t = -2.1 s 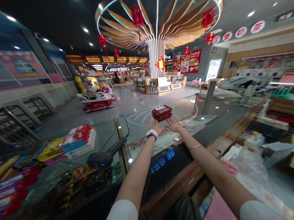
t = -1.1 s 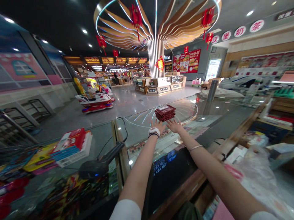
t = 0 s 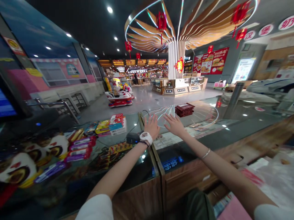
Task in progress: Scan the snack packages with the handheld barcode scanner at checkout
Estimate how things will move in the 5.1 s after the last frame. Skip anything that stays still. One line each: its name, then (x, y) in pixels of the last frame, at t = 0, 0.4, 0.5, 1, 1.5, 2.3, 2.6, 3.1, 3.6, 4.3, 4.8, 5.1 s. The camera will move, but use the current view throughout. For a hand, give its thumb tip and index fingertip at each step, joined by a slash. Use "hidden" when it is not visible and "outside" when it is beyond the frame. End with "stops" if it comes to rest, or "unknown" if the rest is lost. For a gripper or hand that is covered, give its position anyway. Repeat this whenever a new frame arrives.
red snack box with blue side: (117, 119) (117, 119) (117, 119) (117, 119) (117, 123) (117, 127) (122, 137) (124, 135) (126, 133) (127, 131) (122, 129) (121, 130)
left hand: (158, 126)/(157, 116) (138, 132)/(137, 122) (129, 133)/(128, 123) (114, 131)/(113, 122) (113, 132)/(117, 126) (118, 138)/(118, 132) (124, 146)/(119, 127) (123, 142)/(118, 128) (123, 141)/(120, 126) (120, 141)/(123, 128) (116, 138)/(116, 126) (116, 140)/(117, 128)
right hand: (165, 125)/(163, 116) (144, 131)/(142, 121) (135, 132)/(134, 123) (121, 131)/(117, 122) (122, 130)/(119, 126) (125, 131)/(122, 131) (133, 136)/(127, 136) (134, 133)/(126, 129) (130, 139)/(125, 128) (132, 138)/(127, 127) (148, 130)/(138, 124) (150, 137)/(138, 135)

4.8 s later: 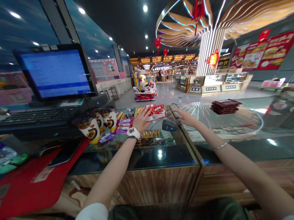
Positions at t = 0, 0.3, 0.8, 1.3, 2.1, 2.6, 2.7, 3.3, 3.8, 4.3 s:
red snack box with blue side: (156, 113) (155, 114) (155, 114) (156, 111) (155, 113) (155, 113) (155, 113) (157, 113) (160, 110) (180, 113)
black handheld barcode scanner: (170, 125) (171, 126) (174, 118) (171, 119) (170, 119) (170, 121) (170, 121) (168, 127) (166, 125) (166, 125)
right hand: (181, 118)/(171, 111) (181, 126)/(170, 122) (181, 121)/(173, 115) (177, 124)/(173, 118) (176, 124)/(173, 120) (176, 125)/(173, 119) (176, 125)/(171, 118) (176, 130)/(166, 124) (175, 119)/(169, 114) (190, 122)/(184, 115)

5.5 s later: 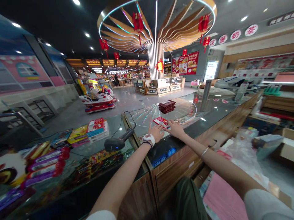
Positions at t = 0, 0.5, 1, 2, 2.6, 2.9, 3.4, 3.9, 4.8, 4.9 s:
red snack box with blue side: (162, 123) (159, 117) (157, 114) (158, 116) stops
red snack box with blue side: (96, 125) (96, 125) (96, 125) (96, 125) (96, 125) (96, 125) (96, 125) (99, 130) (104, 126) (106, 126)
left hand: (164, 132)/(164, 125) (160, 124)/(159, 118) (160, 122)/(160, 117) (159, 122)/(158, 117) (144, 131)/(145, 122) (117, 133)/(120, 127) (90, 141)/(91, 133) (93, 142)/(94, 136) (98, 138)/(100, 135) (100, 138)/(102, 135)
right hand: (164, 128)/(167, 124) (161, 124)/(159, 119) (161, 122)/(160, 117) (161, 121)/(160, 115) (145, 123)/(144, 118) (127, 128)/(125, 126) (106, 135)/(101, 128) (108, 140)/(102, 134) (107, 134)/(110, 126) (109, 134)/(112, 126)

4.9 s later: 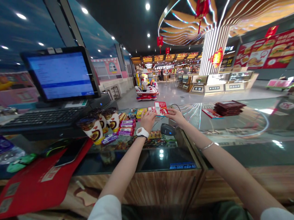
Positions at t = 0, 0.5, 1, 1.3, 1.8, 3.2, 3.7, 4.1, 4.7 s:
red snack box with blue side: (161, 109) (160, 107) (162, 113) (161, 111) (162, 114) (156, 112) (155, 112) stops
black handheld barcode scanner: (169, 130) (169, 130) (169, 130) (169, 130) (169, 130) (169, 120) (172, 117) stops
left hand: (156, 117)/(157, 115) (157, 117)/(158, 107) (153, 117)/(158, 106) (154, 118)/(157, 105) (156, 121)/(160, 111) (151, 119)/(152, 113) stops
right hand: (164, 115)/(166, 110) (169, 110)/(168, 106) (170, 109)/(166, 106) (165, 121)/(164, 104) (170, 121)/(165, 110) (174, 126)/(170, 122) (174, 122)/(175, 120) stops

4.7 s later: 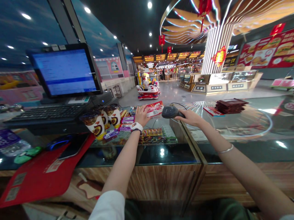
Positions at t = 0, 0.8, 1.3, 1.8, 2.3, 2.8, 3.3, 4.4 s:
red snack box with blue side: (153, 109) (156, 108) (159, 108) (168, 107) (192, 114) (212, 107) (211, 103) (211, 106)
black handheld barcode scanner: (172, 112) (166, 124) stops
left hand: (150, 116)/(151, 110) (151, 116)/(152, 109) (154, 115)/(156, 109) (162, 115)/(163, 108) (182, 120)/(186, 113) (202, 117)/(208, 109) (203, 113)/(208, 107) (205, 116)/(213, 113)
right hand: (174, 118)/(176, 115) (171, 130)/(166, 123) (171, 131)/(166, 124) (182, 116)/(177, 109) (203, 124)/(197, 113) (214, 120)/(219, 109) (208, 111)/(216, 106) (217, 116)/(212, 111)

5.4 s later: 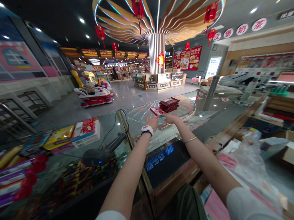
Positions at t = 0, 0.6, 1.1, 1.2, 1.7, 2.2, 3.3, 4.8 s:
red snack box with white side: (85, 129) (85, 129) (85, 129) (85, 129) (85, 129) (85, 129) (87, 137) (99, 140)
left hand: (155, 124)/(161, 117) (153, 122)/(155, 115) (134, 130)/(135, 120) (126, 134)/(128, 124) (85, 141)/(86, 132) (77, 147)/(78, 137) (81, 146)/(87, 140) (94, 150)/(93, 129)
right hand: (166, 120)/(159, 115) (160, 119)/(156, 111) (140, 127)/(136, 116) (133, 131)/(128, 120) (98, 141)/(90, 132) (99, 138)/(94, 130) (101, 140)/(100, 137) (114, 134)/(111, 136)

